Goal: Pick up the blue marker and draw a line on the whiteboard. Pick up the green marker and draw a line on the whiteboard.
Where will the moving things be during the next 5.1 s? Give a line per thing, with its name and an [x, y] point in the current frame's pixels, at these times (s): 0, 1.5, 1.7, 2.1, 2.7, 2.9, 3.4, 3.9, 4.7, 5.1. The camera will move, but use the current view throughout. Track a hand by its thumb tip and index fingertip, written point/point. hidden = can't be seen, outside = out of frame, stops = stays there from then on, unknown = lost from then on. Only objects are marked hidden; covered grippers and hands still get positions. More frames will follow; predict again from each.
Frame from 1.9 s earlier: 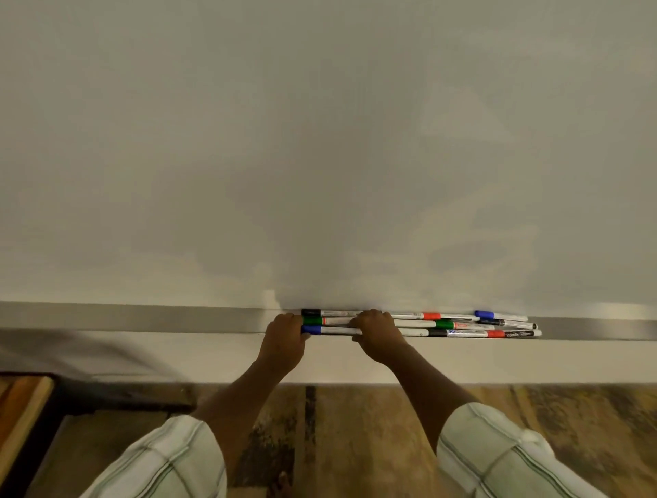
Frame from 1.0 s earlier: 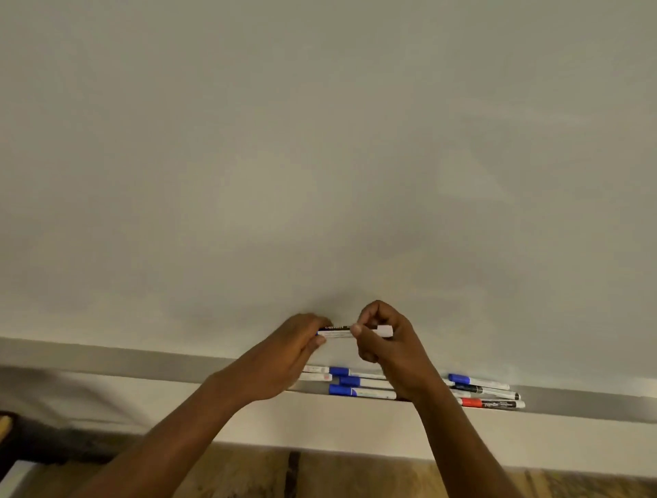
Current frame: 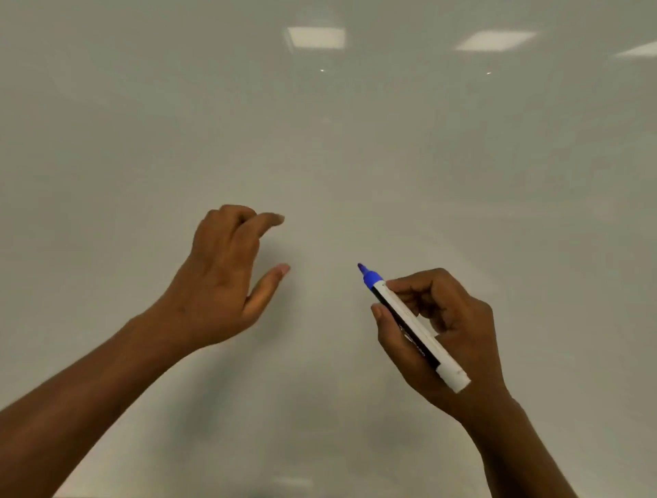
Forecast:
blue marker with black-and-white label: [415, 328] [365, 404] [353, 370] [371, 300] [345, 419] [319, 423] [252, 467] [234, 471] outside outside
left hand: [286, 265]/[274, 215] [245, 257]/[252, 242] [231, 280]/[241, 262] [223, 271]/[232, 257] [241, 328]/[252, 310] [239, 388]/[250, 367] [213, 452]/[225, 426] [200, 485]/[216, 469] outside outside
right hand: [374, 310]/[385, 292] [339, 400]/[359, 375] [346, 362]/[354, 346] [371, 290]/[381, 287] [335, 411]/[348, 403] [314, 427]/[322, 416] [261, 465]/[262, 457] [249, 472]/[239, 461] outside outside

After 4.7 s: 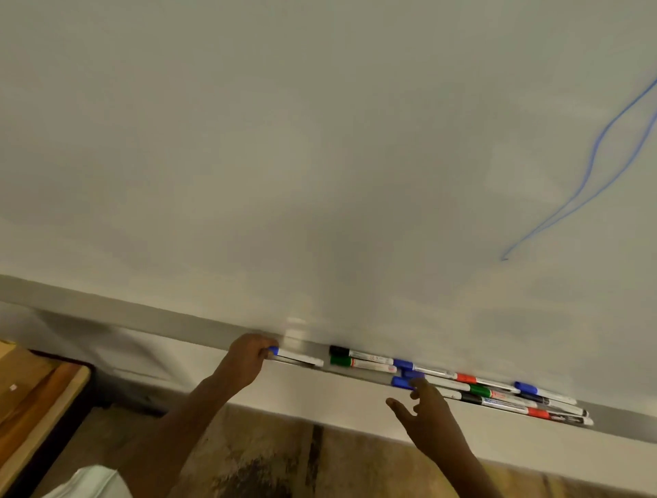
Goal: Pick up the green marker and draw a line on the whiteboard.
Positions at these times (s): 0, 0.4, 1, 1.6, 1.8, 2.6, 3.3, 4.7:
green marker with white barrel: [362, 365] [362, 365] [356, 368] [400, 343] [460, 330] outside [493, 322] [529, 325]
left hand: [264, 350]/[274, 346] [272, 356]/[278, 351] [280, 355]/[282, 351] [379, 340]/[383, 330] [428, 323]/[431, 321] [590, 156]/[580, 14] [519, 161]/[550, 7] [407, 217]/[424, 189]
right hand: [384, 401]/[405, 381] [408, 413]/[419, 393] [376, 392]/[374, 380] [410, 347]/[406, 336] [464, 332]/[470, 331] outside [485, 317]/[487, 296] [515, 327]/[520, 320]

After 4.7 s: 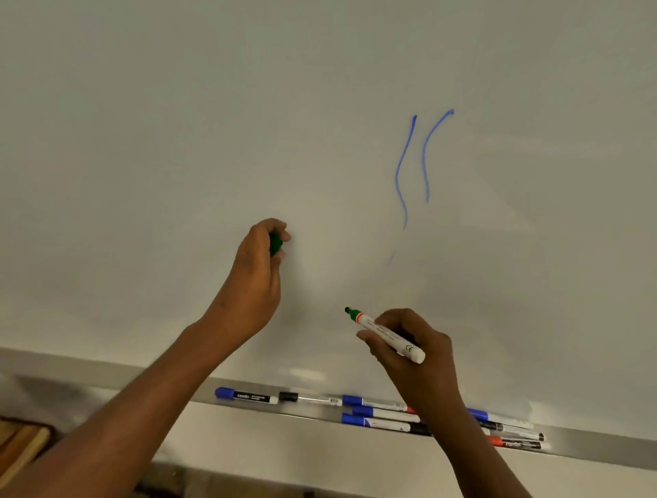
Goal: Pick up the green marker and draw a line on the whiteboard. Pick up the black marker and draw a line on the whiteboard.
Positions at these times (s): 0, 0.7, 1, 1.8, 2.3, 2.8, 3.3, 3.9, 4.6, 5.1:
green marker with white barrel: [386, 335] [284, 333] [255, 331] [80, 406] outside outside hidden hidden hidden hidden
black marker with white barrel: [310, 398] [310, 398] [310, 398] [310, 398] [314, 398] [317, 398] [321, 399] [317, 399] [355, 334] [447, 340]
left hand: [275, 255]/[285, 231] [243, 325]/[252, 305] [207, 337]/[223, 328] [40, 429]/[54, 410] outside outside outside [202, 463]/[204, 462] [324, 329]/[324, 331] [434, 331]/[417, 333]
right hand: [362, 336]/[374, 330] [284, 346]/[285, 332] [262, 337]/[255, 325] [112, 382]/[149, 357] outside/[82, 483] outside/[113, 483] [251, 426]/[253, 413] [342, 431]/[334, 425] [367, 333]/[364, 330] [440, 298]/[442, 324]

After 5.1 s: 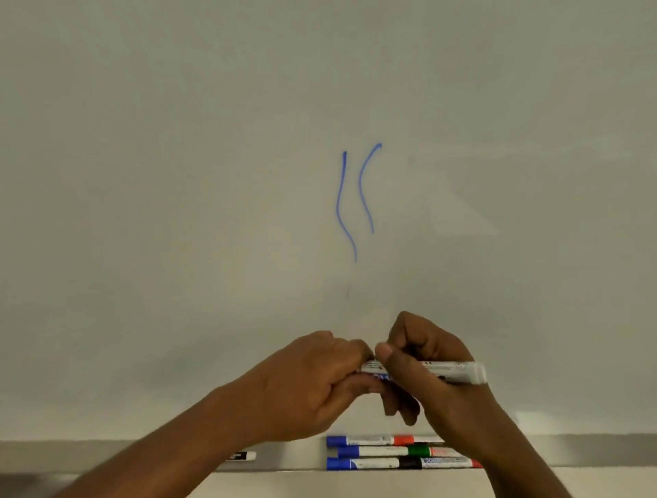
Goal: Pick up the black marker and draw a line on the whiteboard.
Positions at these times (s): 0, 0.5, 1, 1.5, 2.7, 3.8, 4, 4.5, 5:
black marker with white barrel: [416, 371] [407, 387] [558, 318] [415, 227] [396, 367] [395, 352] [370, 347] [347, 370] [250, 417]
left hand: [384, 381]/[374, 378] [387, 397]/[380, 417] [327, 388]/[261, 368] [275, 118]/[287, 110] [269, 127]/[282, 89] [304, 313]/[320, 294] [309, 334]/[323, 326] [293, 366]/[312, 347] [179, 423]/[178, 403]
right hand: [383, 346]/[392, 370] [365, 366]/[404, 399] [538, 300]/[528, 327] [390, 213]/[400, 204] [375, 364]/[387, 365] [388, 369]/[383, 330] [379, 366]/[369, 336] [343, 386]/[343, 375] [263, 430]/[253, 415]

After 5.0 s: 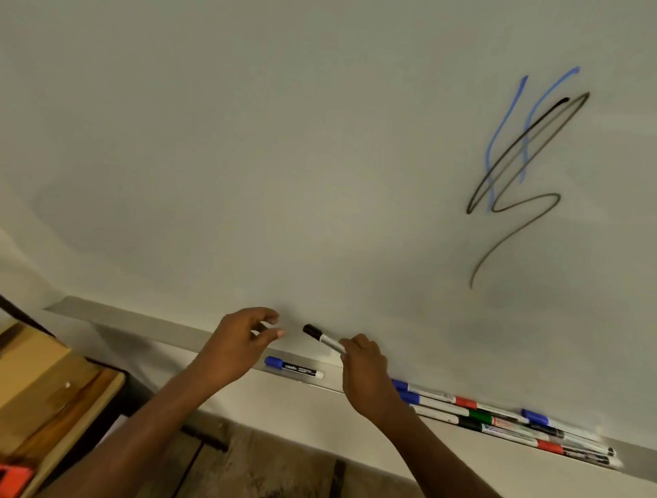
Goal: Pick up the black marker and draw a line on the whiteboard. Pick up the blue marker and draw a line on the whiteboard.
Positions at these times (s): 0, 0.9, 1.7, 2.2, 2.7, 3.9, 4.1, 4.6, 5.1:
blue marker with black-and-white label: [294, 369] [294, 369] [305, 376] [296, 374] stops
black marker with white barrel: [331, 342] [296, 366] stops
blue marker with white barrel and blue end: [427, 412] [427, 412] [427, 412] [423, 410] [446, 385] [631, 357] outside [649, 228] outside
left hand: [283, 328]/[280, 313] [249, 361]/[250, 351] [302, 376]/[310, 367] [348, 382]/[356, 370] [430, 376]/[436, 367] [633, 377]/[549, 359] [566, 356]/[469, 333] [484, 90]/[448, 72] [452, 96]/[429, 102]
right hand: [343, 355]/[335, 341] [314, 383]/[303, 368] [409, 413]/[408, 410] [420, 407]/[417, 392] [428, 373]/[425, 358] [647, 331]/[629, 356] outside [634, 215]/[648, 193] outside

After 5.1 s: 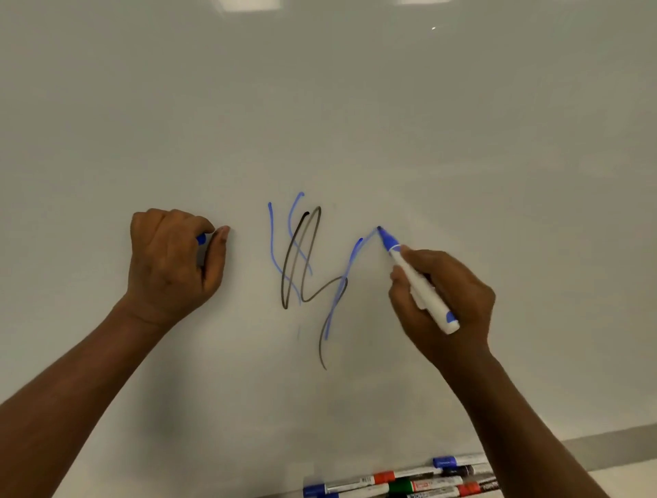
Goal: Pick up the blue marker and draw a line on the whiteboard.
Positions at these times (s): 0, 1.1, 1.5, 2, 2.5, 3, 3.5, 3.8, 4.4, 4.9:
blue marker with white barrel and blue end: [419, 281] [374, 371] [307, 412] [255, 431] [257, 428] [225, 433] [188, 471] outside outside outside
left hand: [220, 224]/[202, 232] [198, 235]/[208, 215] [191, 354]/[203, 333] [179, 412]/[191, 372] [177, 427]/[205, 398] [181, 429]/[204, 412] [131, 405]/[126, 347] [142, 409]/[119, 339] [163, 391]/[122, 339] [165, 391]/[123, 340]
right hand: [403, 268]/[404, 257] [348, 360]/[364, 350] [305, 408]/[300, 388] [259, 450]/[260, 422] [267, 444]/[261, 411] [238, 440]/[225, 425] [206, 477]/[196, 467] outside outside outside

